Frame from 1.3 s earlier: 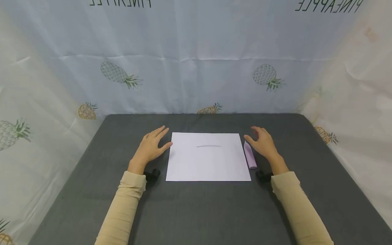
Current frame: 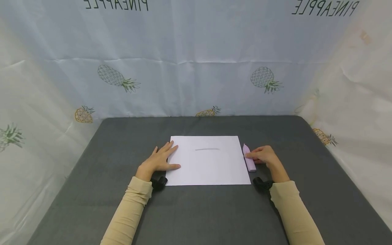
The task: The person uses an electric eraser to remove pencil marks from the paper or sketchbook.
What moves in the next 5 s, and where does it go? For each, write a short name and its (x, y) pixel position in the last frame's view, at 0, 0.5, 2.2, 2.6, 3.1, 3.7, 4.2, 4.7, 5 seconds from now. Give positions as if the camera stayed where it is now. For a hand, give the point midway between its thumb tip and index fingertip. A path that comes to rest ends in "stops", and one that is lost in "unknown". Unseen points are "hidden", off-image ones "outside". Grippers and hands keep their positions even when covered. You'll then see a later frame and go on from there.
lilac electric eraser: (249, 158) (251, 157) (238, 154) (237, 153) stops
right hand: (249, 157) (250, 157) (235, 156) (235, 156) (232, 155) stops

